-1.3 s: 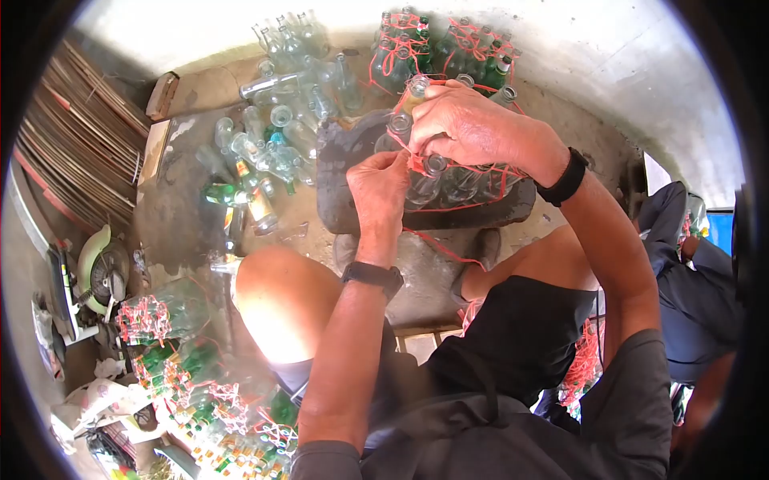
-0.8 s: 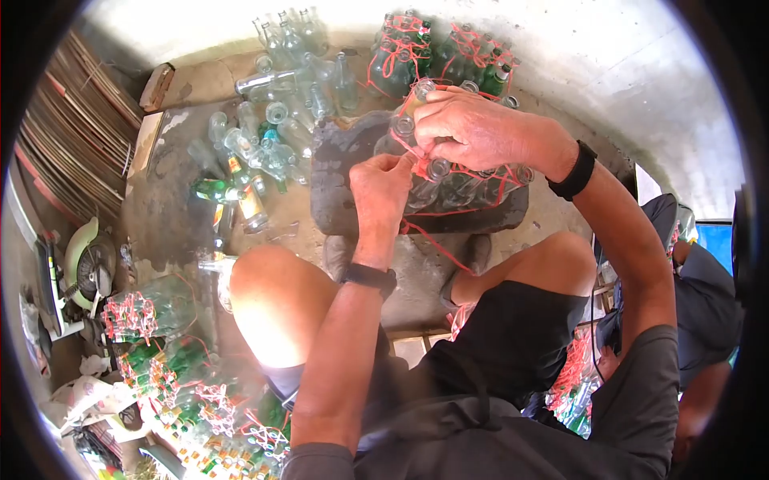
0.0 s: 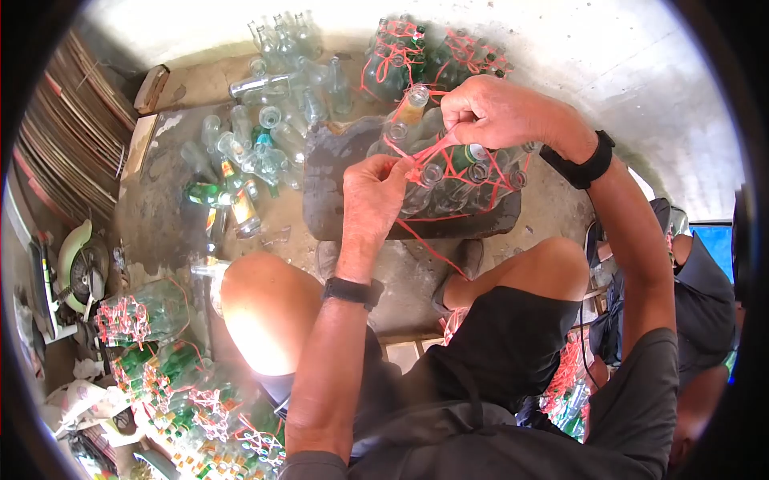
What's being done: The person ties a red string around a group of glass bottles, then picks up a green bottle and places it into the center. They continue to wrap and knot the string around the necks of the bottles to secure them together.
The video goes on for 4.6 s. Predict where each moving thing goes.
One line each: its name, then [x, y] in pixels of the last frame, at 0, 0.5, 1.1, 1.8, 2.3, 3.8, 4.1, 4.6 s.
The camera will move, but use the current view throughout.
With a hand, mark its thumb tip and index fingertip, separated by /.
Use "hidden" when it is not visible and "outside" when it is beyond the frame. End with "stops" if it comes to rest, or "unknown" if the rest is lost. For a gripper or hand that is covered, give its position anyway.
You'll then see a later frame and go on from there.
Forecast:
bundle of glass bottles: [454, 166] [454, 166] [454, 166] [459, 166] [451, 166] [440, 173] stops
red string: [416, 163] [415, 162] [409, 170] [412, 182] [425, 211] [399, 180] stops
left hand: [410, 161]/[406, 172] [414, 157]/[418, 159] [389, 170]/[388, 179] [391, 192]/[389, 204] [433, 217]/[425, 225] [397, 181]/[400, 181] [399, 175]/[404, 182] [392, 176]/[384, 187]
right hand: [456, 138]/[467, 134] [457, 116]/[463, 118] [457, 122]/[453, 124] [468, 194]/[466, 181] [484, 182]/[476, 178] [462, 172]/[451, 168] [425, 179]/[414, 174] [420, 174]/[419, 173]

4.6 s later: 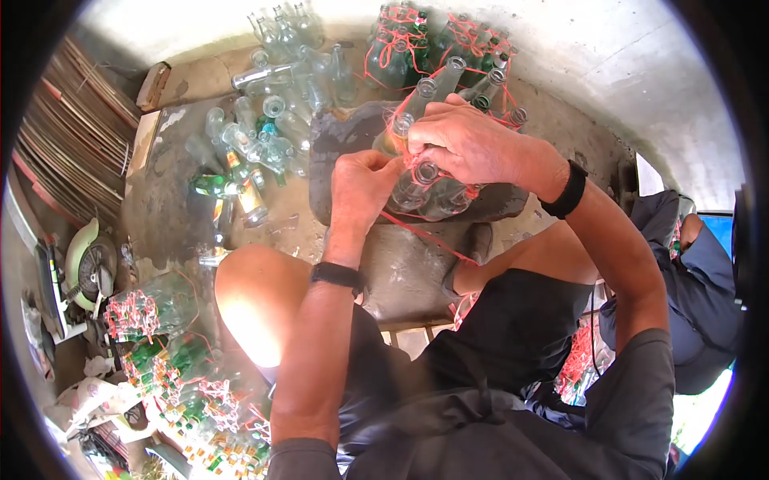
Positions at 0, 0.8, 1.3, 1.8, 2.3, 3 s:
left hand: [398, 158]/[391, 170] [405, 148]/[392, 164] [422, 154]/[418, 153] [421, 155]/[422, 154] [414, 156]/[419, 156] [399, 174]/[398, 184]
right hand: [426, 155]/[425, 154] [441, 145]/[463, 139] [467, 139]/[483, 134] [467, 126]/[477, 124] [464, 117]/[471, 118] [472, 124]/[470, 122]

